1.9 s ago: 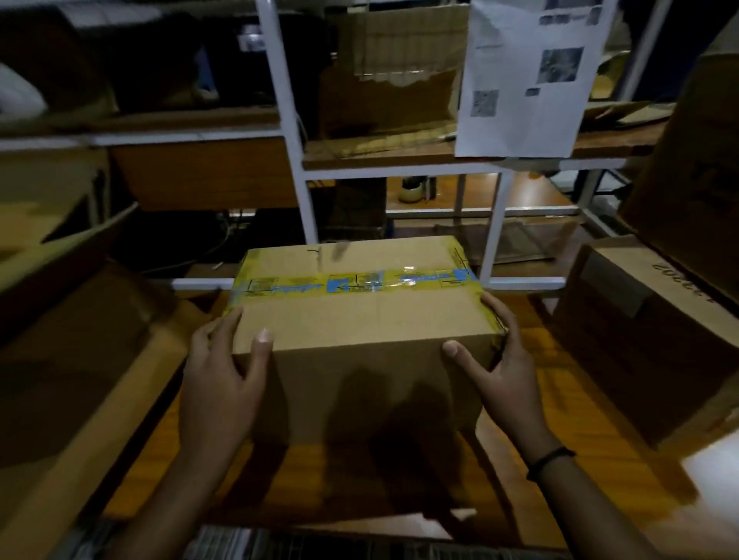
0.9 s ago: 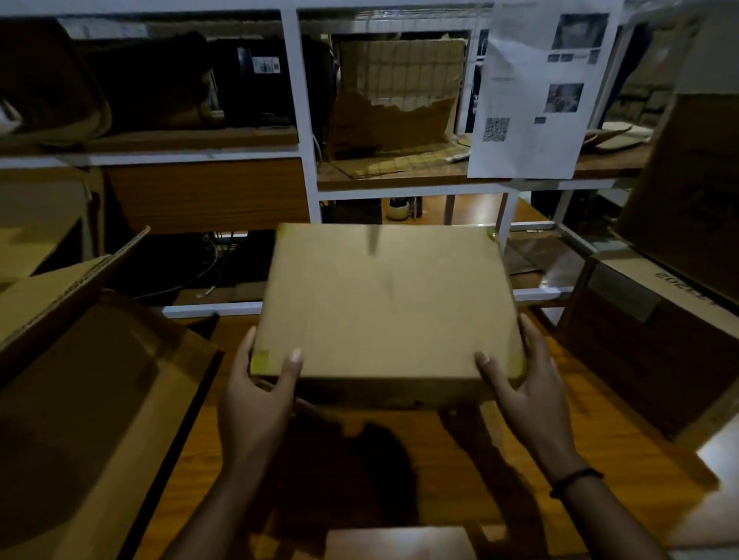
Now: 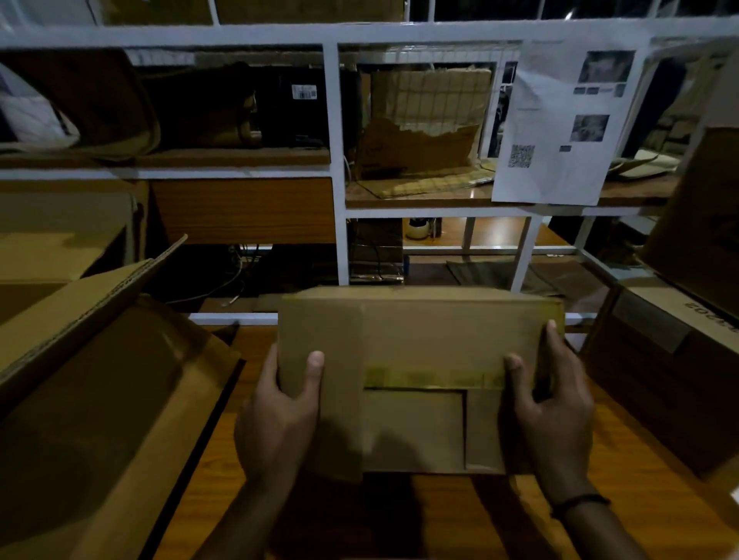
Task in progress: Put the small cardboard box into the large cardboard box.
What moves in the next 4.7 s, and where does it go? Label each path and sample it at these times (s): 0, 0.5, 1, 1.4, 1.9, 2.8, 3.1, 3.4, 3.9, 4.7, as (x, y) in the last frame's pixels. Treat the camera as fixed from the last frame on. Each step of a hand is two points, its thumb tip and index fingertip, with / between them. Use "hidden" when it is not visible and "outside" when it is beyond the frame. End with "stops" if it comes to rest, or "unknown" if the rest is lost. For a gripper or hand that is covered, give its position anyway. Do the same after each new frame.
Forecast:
small cardboard box with yellow tape and hazard label: (418, 381) (419, 366) (411, 364) (401, 367) (403, 364) (399, 362) (395, 356) (398, 355) (402, 356) (409, 334)
left hand: (319, 352)/(288, 337) (377, 324)/(318, 297) (418, 331)/(392, 293) (330, 308)/(296, 297) (357, 315)/(346, 312) (358, 285)/(349, 261) (356, 285)/(347, 258) (355, 283)/(347, 257) (357, 279)/(349, 258) (400, 287)/(376, 278)
right hand: (514, 363)/(556, 323) (454, 318)/(461, 291) (435, 318)/(430, 291) (436, 318)/(430, 290) (442, 320)/(450, 288) (439, 322)/(435, 307) (393, 342)/(398, 312) (456, 304)/(480, 270) (479, 308)/(504, 297) (459, 297)/(492, 260)

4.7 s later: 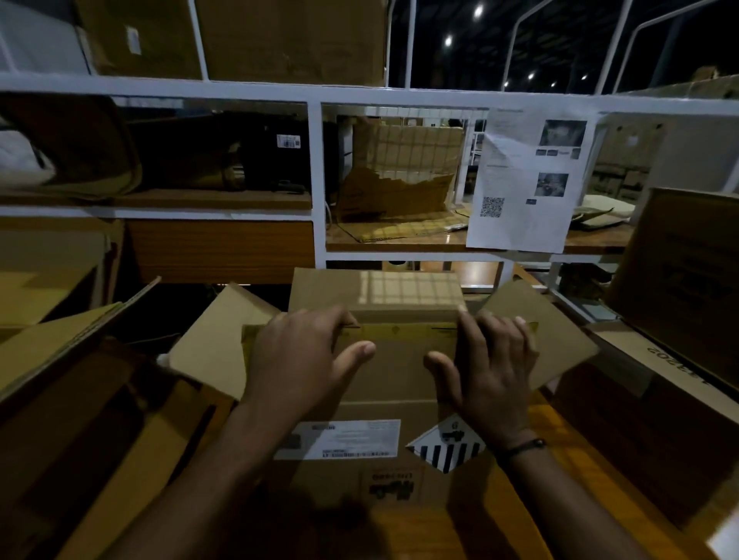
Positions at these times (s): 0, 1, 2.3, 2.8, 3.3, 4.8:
small cardboard box with yellow tape and hazard label: (387, 387) (377, 376) (388, 392) (385, 394) (388, 391) (379, 244)
left hand: (378, 339)/(354, 329) (393, 448)/(353, 411) (327, 406)/(319, 373) (320, 441)/(288, 405) (338, 492)/(299, 426) (274, 311)/(208, 153)
right hand: (436, 347)/(467, 311) (386, 417)/(400, 388) (414, 452)/(405, 412) (425, 364)/(461, 305) (449, 451)/(489, 386) (453, 301)/(502, 205)

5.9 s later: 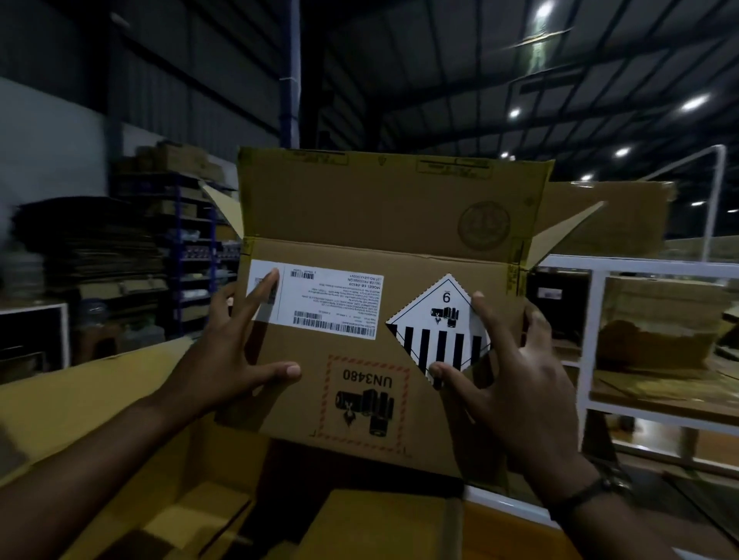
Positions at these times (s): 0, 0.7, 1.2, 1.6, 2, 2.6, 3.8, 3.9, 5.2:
small cardboard box with yellow tape and hazard label: (381, 329) (165, 354) (154, 430) (43, 431) (77, 444) (141, 469) (170, 459) (172, 458) (198, 456)
left hand: (298, 370)/(270, 271) (130, 390)/(122, 302) (126, 423)/(89, 352) (3, 359)/(58, 350) (75, 413)/(104, 434) (107, 486)/(124, 487) (154, 437)/(153, 410) (155, 436)/(151, 409) (154, 434)/(151, 426)
right hand: (436, 375)/(477, 298) (244, 414)/(281, 325) (264, 474)/(298, 433) (191, 436)/(215, 422) (107, 457)/(142, 522) (107, 549)/(188, 482) (194, 487)/(274, 476) (202, 477)/(278, 458) (279, 450)/(334, 428)

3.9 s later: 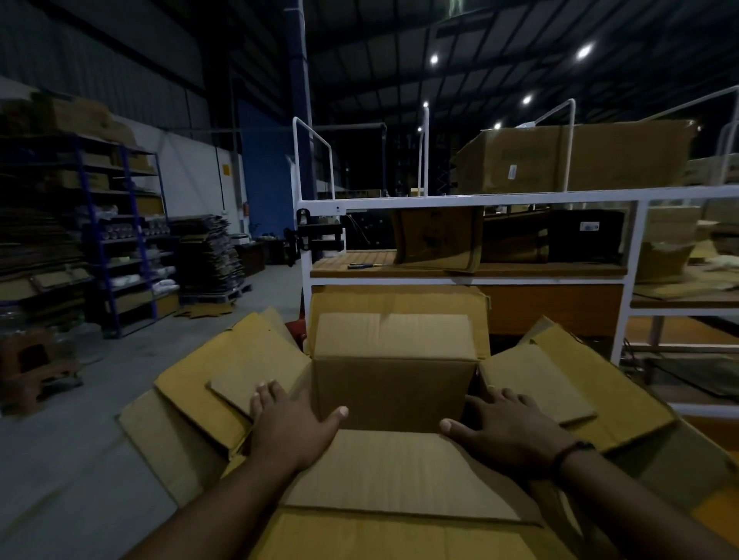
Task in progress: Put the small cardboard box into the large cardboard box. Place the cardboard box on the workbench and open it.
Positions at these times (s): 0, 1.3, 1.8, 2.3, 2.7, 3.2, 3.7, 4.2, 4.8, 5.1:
small cardboard box with yellow tape and hazard label: (395, 413) (395, 409) (391, 404) (429, 369) stops
left hand: (345, 402)/(302, 383) (343, 401)/(306, 398) (344, 407)/(302, 412) (543, 355)/(488, 346) outside outside outside outside outside outside
right hand: (439, 420)/(465, 396) (454, 390)/(481, 364) (483, 403)/(506, 396) (642, 375)/(671, 383) outside outside outside outside outside outside

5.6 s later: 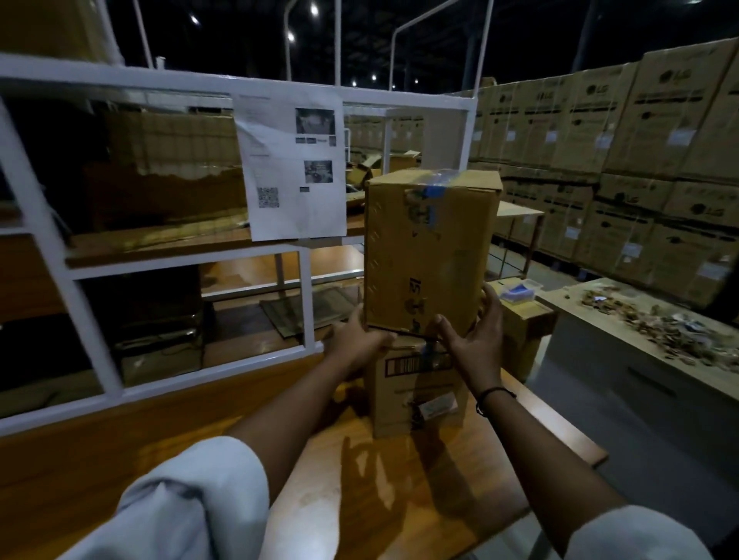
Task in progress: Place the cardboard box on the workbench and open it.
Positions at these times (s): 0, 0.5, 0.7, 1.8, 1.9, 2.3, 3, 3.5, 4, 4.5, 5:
Amla cardboard box marked Handle With Care: (430, 254) (377, 269) (301, 280) outside outside outside outside outside outside (23, 487) outside
cardboard box with blue tape marked 133202: (416, 381) (365, 406) (292, 430) (224, 433) stops
left hand: (400, 337)/(371, 300) (338, 355)/(311, 329) (255, 374)/(228, 349) outside outside outside outside outside outside outside outside
right hand: (437, 317)/(483, 282) (387, 344)/(437, 304) (310, 367)/(363, 318) outside outside outside outside/(35, 449) outside/(18, 433) (19, 417)/(101, 380) (180, 379)/(207, 370) (78, 319)/(74, 344)

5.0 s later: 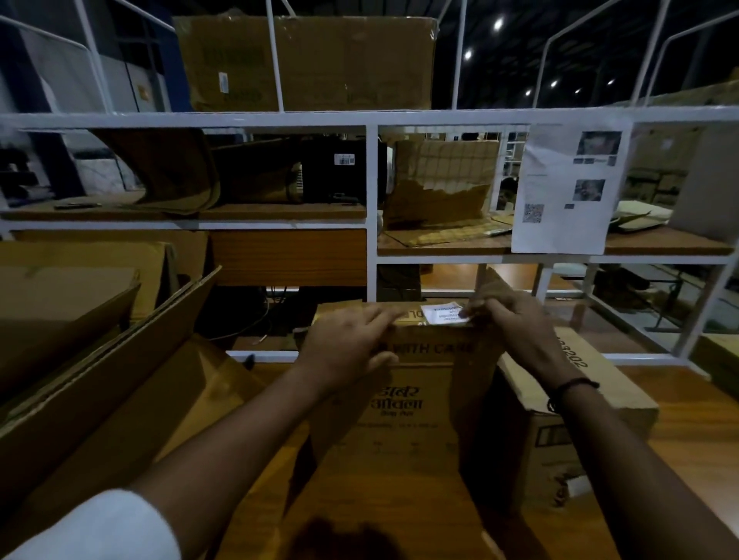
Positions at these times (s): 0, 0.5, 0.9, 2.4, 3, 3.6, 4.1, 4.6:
Amla cardboard box marked Handle With Care: (398, 387) (405, 382) (401, 382) (387, 381) (377, 362) (371, 368) (369, 369) (382, 372)
left hand: (399, 360)/(401, 305) (403, 397)/(395, 353) (375, 368)/(317, 332) (388, 409)/(341, 402) (376, 378)/(334, 377) (316, 321)/(336, 314) (296, 369)/(291, 354) (337, 417)/(316, 366)
right hand: (477, 292)/(464, 309) (399, 381)/(410, 367) (395, 381)/(407, 364) (390, 328)/(410, 292) (464, 324)/(482, 326) (459, 367)/(476, 356) (442, 352)/(458, 329) (423, 428)/(454, 368)

